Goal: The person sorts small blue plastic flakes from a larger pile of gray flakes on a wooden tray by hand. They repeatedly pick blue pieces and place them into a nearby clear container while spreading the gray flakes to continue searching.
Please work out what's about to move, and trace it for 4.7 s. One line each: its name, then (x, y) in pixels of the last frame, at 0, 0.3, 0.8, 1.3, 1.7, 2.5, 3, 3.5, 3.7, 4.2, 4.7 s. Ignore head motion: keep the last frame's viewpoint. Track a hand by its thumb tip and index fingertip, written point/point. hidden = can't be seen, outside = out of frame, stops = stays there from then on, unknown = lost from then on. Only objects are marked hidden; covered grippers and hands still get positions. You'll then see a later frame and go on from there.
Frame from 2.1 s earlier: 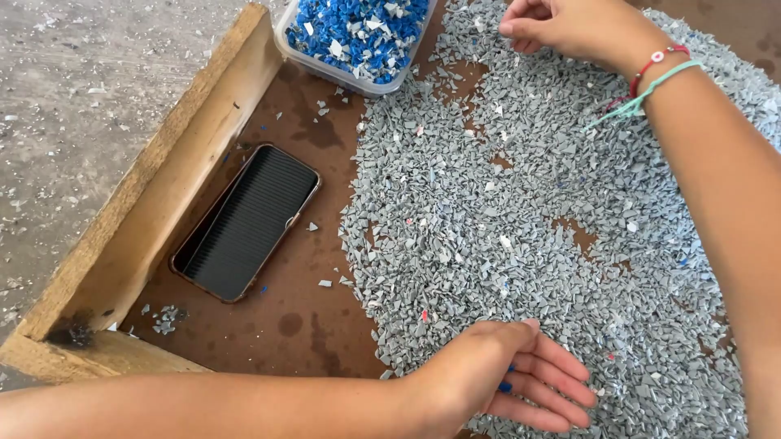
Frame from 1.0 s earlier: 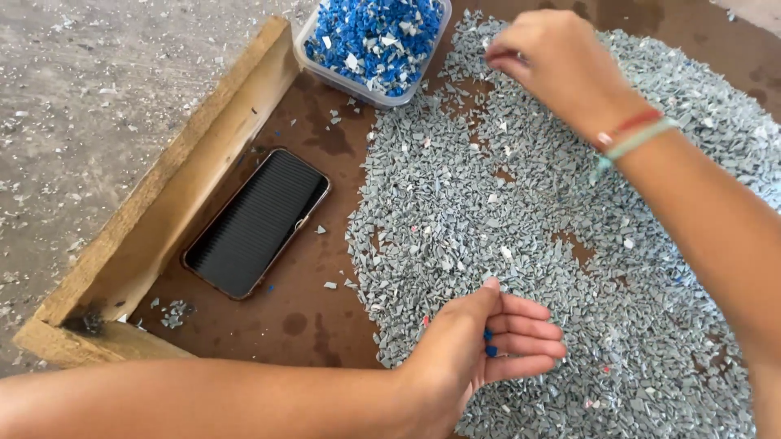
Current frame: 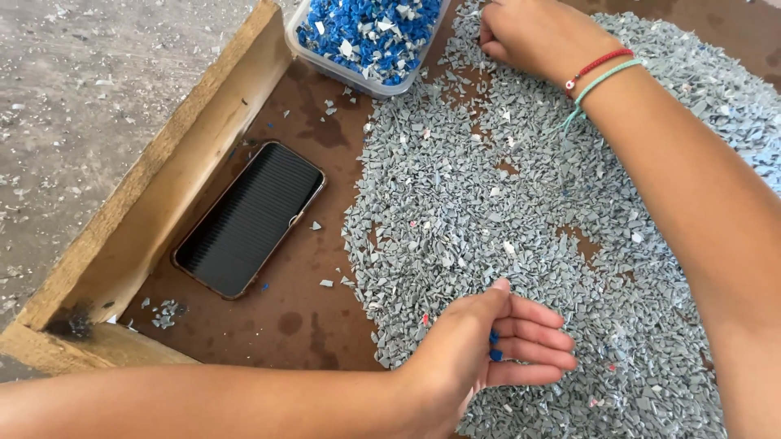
handful of blue plastic flakes: (494, 348) (496, 348) (494, 350) (498, 356) (499, 356) (486, 378) (496, 374) (498, 375) (500, 374) (503, 370) (495, 376)
pile of gray plastic flakes: (556, 210) (556, 210) (556, 210) (556, 210) (556, 210) (556, 210) (579, 218) (583, 222) (588, 222) (594, 227) (594, 227)
left hand: (503, 278)/(558, 327) (504, 280)/(560, 327) (503, 284)/(558, 331) (508, 290)/(566, 342) (508, 286)/(569, 341) (503, 328)/(531, 355) (512, 315)/(560, 363) (518, 313)/(567, 371) (519, 311)/(571, 368) (524, 310)/(571, 367) (512, 321)/(550, 362)
right hand: (491, 43)/(501, 47) (482, 38)/(491, 51) (523, 96)/(534, 128) (511, 110)/(500, 56) (485, 140)/(483, 132) (548, 378)/(561, 386) (538, 285)/(517, 186) (612, 334)/(569, 232) (535, 253)/(538, 167) (567, 237)/(569, 227) (607, 390)/(562, 369)

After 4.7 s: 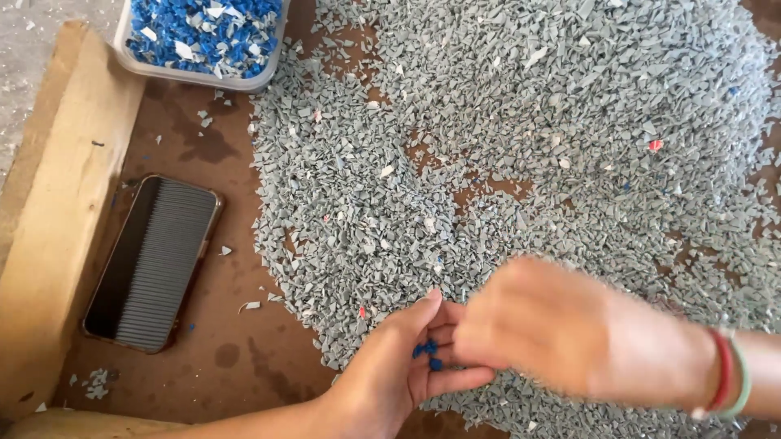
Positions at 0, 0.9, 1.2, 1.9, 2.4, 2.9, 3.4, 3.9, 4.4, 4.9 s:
left hand: (436, 293)/(483, 323) (436, 282)/(493, 323) (428, 281)/(486, 318) (424, 278)/(484, 314) (434, 285)/(491, 325) (439, 278)/(497, 325) (438, 280)/(493, 326) (436, 286)/(492, 326) (426, 282)/(459, 312) (426, 277)/(481, 312)
right hand: (489, 364)/(456, 346) (476, 186)/(484, 176) (470, 278)/(484, 289) (400, 266)/(360, 156) (430, 236)/(394, 141) (378, 96)/(384, 89) (370, 106)/(374, 95) (377, 77)/(394, 83) (444, 330)/(421, 329) (347, 207)/(335, 101)

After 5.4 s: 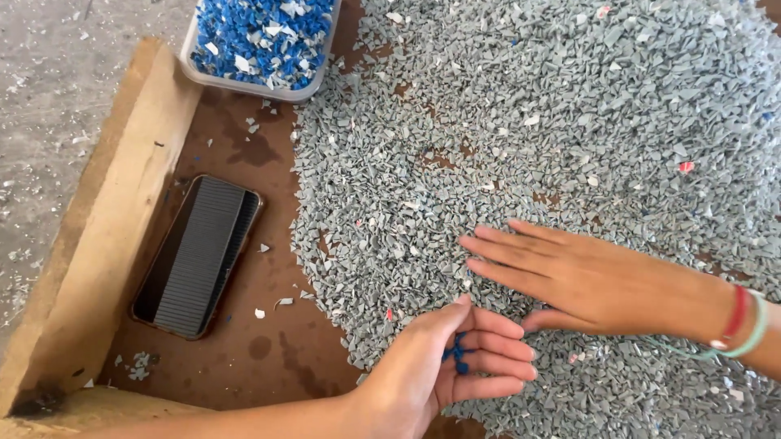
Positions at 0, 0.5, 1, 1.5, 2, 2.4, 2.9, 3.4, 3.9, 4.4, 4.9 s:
handful of blue plastic flakes: (458, 354) (462, 355) (463, 359) (463, 359) (445, 345) (432, 346) (416, 340) (422, 348) (427, 348) (434, 353) (434, 350)
pile of gray plastic flakes: (527, 185) (532, 185) (536, 191) (543, 194) (556, 199) (547, 207) (545, 204) (541, 212) stops
left hand: (465, 294)/(518, 335) (471, 291)/(525, 339) (475, 297)/(530, 343) (471, 298)/(520, 338) (449, 289)/(490, 324) (431, 293)/(474, 324) (415, 288)/(450, 316) (419, 296)/(459, 333) (426, 297)/(464, 332) (435, 301)/(473, 335) (433, 297)/(473, 332)
right hand: (519, 336)/(468, 265) (504, 325)/(459, 241) (555, 326)/(522, 227) outside/(533, 348) (621, 360)/(560, 255) outside/(640, 350) (679, 330)/(646, 230) (682, 288)/(663, 256) (671, 284)/(657, 262) (673, 286)/(659, 267) (696, 290)/(679, 287)

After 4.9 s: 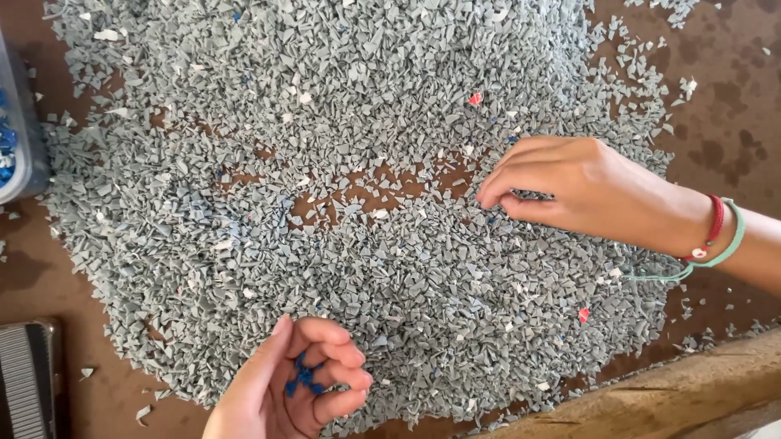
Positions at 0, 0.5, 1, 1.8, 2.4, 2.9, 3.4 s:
handful of blue plastic flakes: (303, 377) (304, 379) (304, 378) (361, 376) (508, 391) (504, 383) (494, 383)
left hand: (282, 324)/(342, 333) (285, 323)/(342, 333) (282, 325)/(341, 336) (351, 315)/(405, 327) (500, 333)/(550, 341) (493, 323)/(536, 334) (476, 320)/(546, 338)
right hand: (499, 204)/(486, 207) (510, 192)/(490, 194) (516, 194)/(485, 199) (649, 165)/(645, 170) outside (583, 430)/(549, 414) (528, 166)/(508, 149)

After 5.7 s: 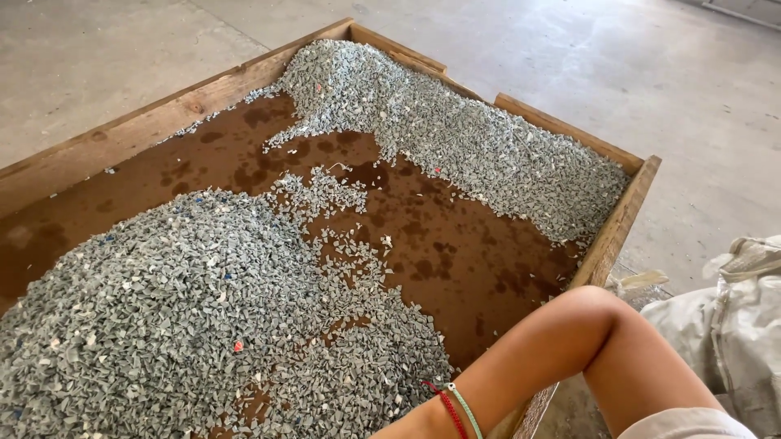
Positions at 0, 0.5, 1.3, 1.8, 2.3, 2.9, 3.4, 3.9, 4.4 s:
pile of gray plastic flakes: (195, 335) (195, 335) (195, 335) (195, 335) outside outside outside outside outside

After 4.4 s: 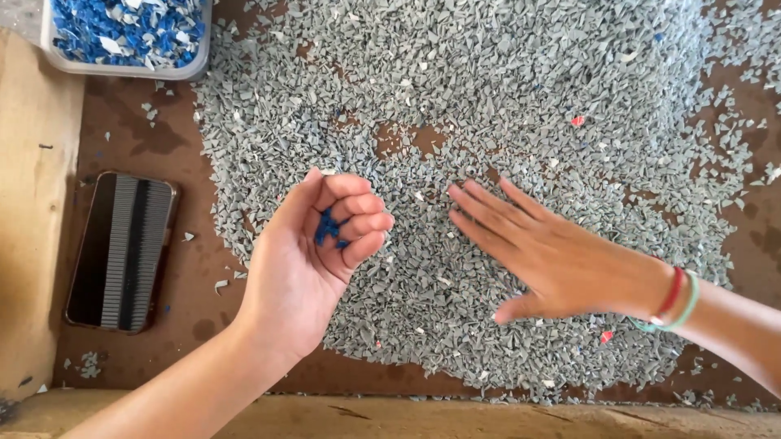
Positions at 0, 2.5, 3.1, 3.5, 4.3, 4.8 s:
handful of blue plastic flakes: (328, 228) (322, 212) (301, 211) (286, 200) (264, 194) (259, 195)
pile of gray plastic flakes: (461, 156) (504, 167) (451, 152) (459, 156) (448, 159) (446, 157)
left hand: (317, 171)/(362, 190) (302, 157)/(336, 172) (274, 153)/(328, 166) (259, 142)/(310, 147) (228, 132)/(288, 136) (222, 132)/(284, 135)
right hand: (492, 330)/(443, 212) (579, 409)/outside (373, 246)/(345, 141) (347, 217)/(320, 110) (379, 206)/(350, 106) (378, 252)/(349, 138)

